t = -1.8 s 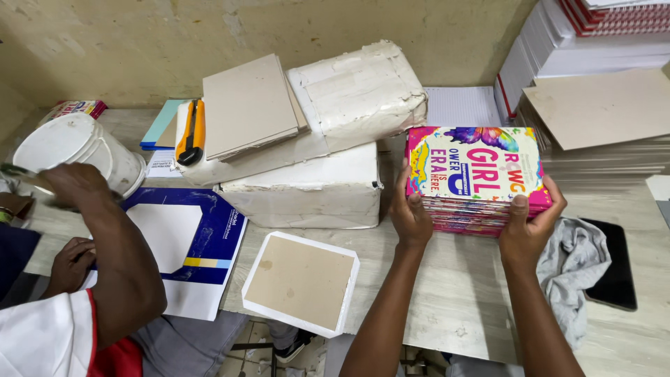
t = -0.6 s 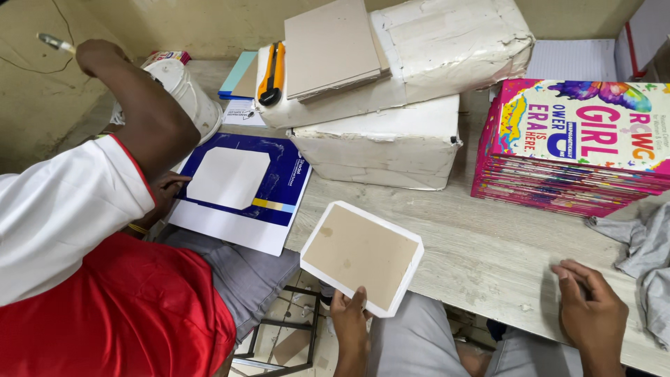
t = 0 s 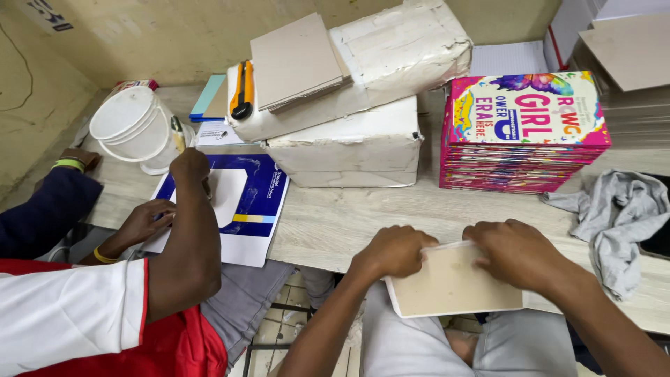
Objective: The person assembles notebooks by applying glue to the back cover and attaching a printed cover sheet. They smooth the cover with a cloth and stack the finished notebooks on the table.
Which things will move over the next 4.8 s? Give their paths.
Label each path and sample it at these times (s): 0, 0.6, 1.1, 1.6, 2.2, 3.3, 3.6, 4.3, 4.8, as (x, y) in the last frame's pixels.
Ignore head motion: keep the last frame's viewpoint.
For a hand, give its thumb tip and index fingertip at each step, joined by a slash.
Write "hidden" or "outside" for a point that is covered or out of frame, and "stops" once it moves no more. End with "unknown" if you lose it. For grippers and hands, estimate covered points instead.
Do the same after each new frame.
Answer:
cardboard panel with pink-edged cover sheet: (455, 279) (461, 262) (461, 259) (464, 264) (454, 256) (452, 254) (450, 257) (449, 252) (449, 250)
grey cloth: (615, 222) (615, 222) (615, 222) (615, 222) (615, 222) (569, 228) (558, 225) (524, 207) (507, 200)
left hand: (414, 257)/(434, 257) (423, 226)/(426, 218) (438, 235)/(444, 213) (438, 237)/(438, 224) (470, 259)/(485, 236) (472, 264)/(480, 236) (473, 264)/(480, 240) (475, 260)/(452, 224) (465, 253)/(445, 233)
right hand: (480, 265)/(471, 243) (495, 256)/(499, 237) (495, 255)/(502, 235) (494, 260)/(505, 244) (539, 276)/(550, 254) (520, 266)/(520, 270) (515, 266)/(511, 271) (486, 254)/(465, 246) (459, 236)/(453, 237)

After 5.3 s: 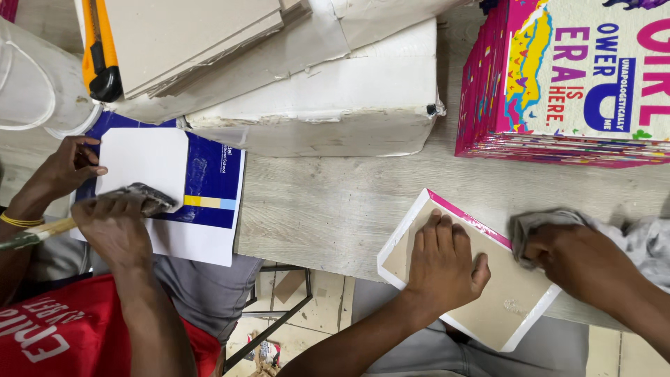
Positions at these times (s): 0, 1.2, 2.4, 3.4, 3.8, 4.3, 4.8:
cardboard panel with pink-edged cover sheet: (470, 270) (463, 281) (486, 237) (479, 269) (487, 273) (483, 271) (486, 281)
grey cloth: (602, 236) outside outside outside outside outside (667, 235)
left hand: (484, 255)/(457, 228) (440, 308)/(435, 301) (428, 192)/(437, 180) (488, 251)/(508, 229) (484, 255)/(502, 240) (480, 251)/(491, 250) (513, 262)/(494, 213)
right hand: (537, 256)/(527, 258) (526, 268)/(521, 244) (531, 227)/(542, 201) (523, 232)/(505, 224) (505, 228)/(499, 235) (520, 236)/(510, 237) (549, 263)/(544, 268)

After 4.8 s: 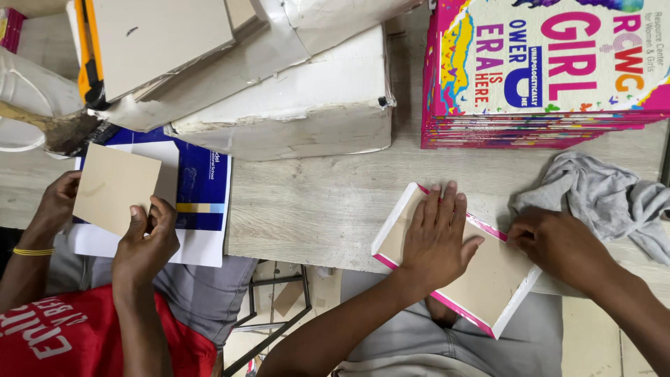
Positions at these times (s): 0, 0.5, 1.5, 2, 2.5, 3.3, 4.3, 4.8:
cardboard panel with pink-edged cover sheet: (457, 260) (448, 263) (457, 265) (458, 270) (451, 264) (461, 304) (500, 330) (495, 328)
grey cloth: (599, 199) (554, 186) (546, 199) (562, 209) stops
left hand: (480, 240)/(460, 196) (463, 243)/(438, 206) (433, 234)/(433, 223) (428, 247)/(431, 236) (418, 276)/(423, 286) (375, 270)/(382, 275) (413, 292)/(414, 278) (430, 279)/(436, 287)
right hand: (517, 242)/(513, 247) (500, 237)/(477, 230) (466, 216)/(463, 224) (502, 227)/(493, 234) (449, 196)/(441, 187) (395, 270)/(405, 277) (430, 275)/(427, 280) (435, 289)/(473, 304)

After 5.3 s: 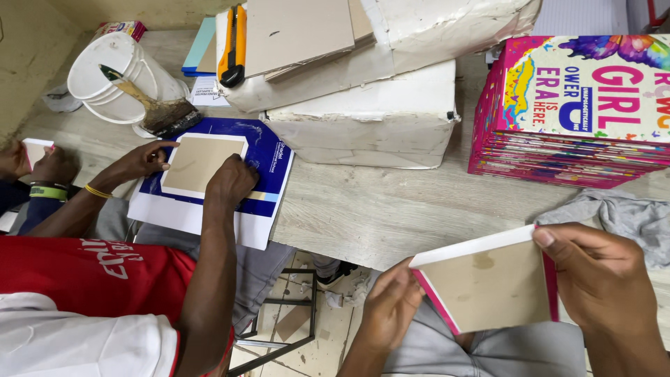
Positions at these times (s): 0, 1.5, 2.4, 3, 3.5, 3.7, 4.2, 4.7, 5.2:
cardboard panel with pink-edged cover sheet: (489, 283) (364, 336) (393, 299) (446, 306) (444, 257) (445, 255) (447, 252) (418, 259) (414, 264)
grey cloth: (618, 218) (618, 218) (618, 218) (618, 218) (618, 218) (618, 218) (618, 218) (618, 218) (514, 199)
left hand: (400, 269)/(437, 254) (392, 290)/(390, 297) (370, 244)/(358, 261) (404, 228)/(376, 246) (429, 196)/(419, 201) (437, 212)/(435, 185) (456, 217)/(463, 190) (439, 243)/(465, 225) (432, 247)/(451, 234)
right hand: (541, 233)/(532, 235) (416, 286)/(420, 287) (462, 245)/(439, 257) (503, 240)/(510, 275) (495, 209)/(486, 206) (498, 208)/(490, 197) (476, 222)/(478, 200) (481, 277)/(488, 253) (450, 213)/(440, 212)

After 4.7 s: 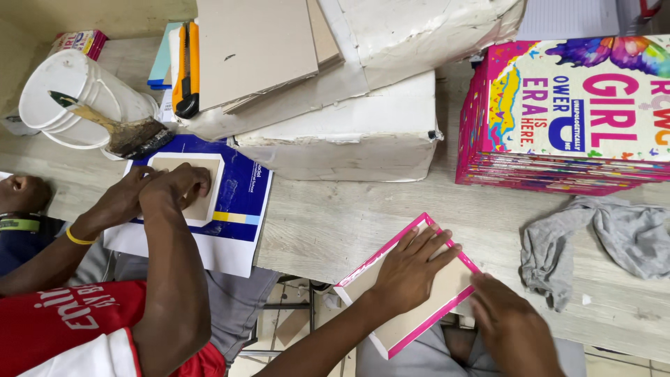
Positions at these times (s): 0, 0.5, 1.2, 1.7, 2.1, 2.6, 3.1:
cardboard panel with pink-edged cover sheet: (410, 285) (407, 291) (407, 285) (409, 287) (406, 284) (406, 293) (453, 337)
grey cloth: (591, 241) (513, 229) (510, 226) (500, 221) (546, 251) stops
left hand: (432, 266)/(458, 247) (424, 270)/(444, 258) (429, 265)/(435, 259) (427, 265)/(436, 259) (419, 266)/(437, 257) (349, 297)/(340, 308) (372, 310)/(377, 325)
right hand: (477, 299)/(483, 274) (442, 230)/(431, 230) (453, 244)/(452, 251) (433, 221)/(432, 228) (496, 304)/(491, 299) (471, 269)/(463, 257) (384, 314)/(396, 316)

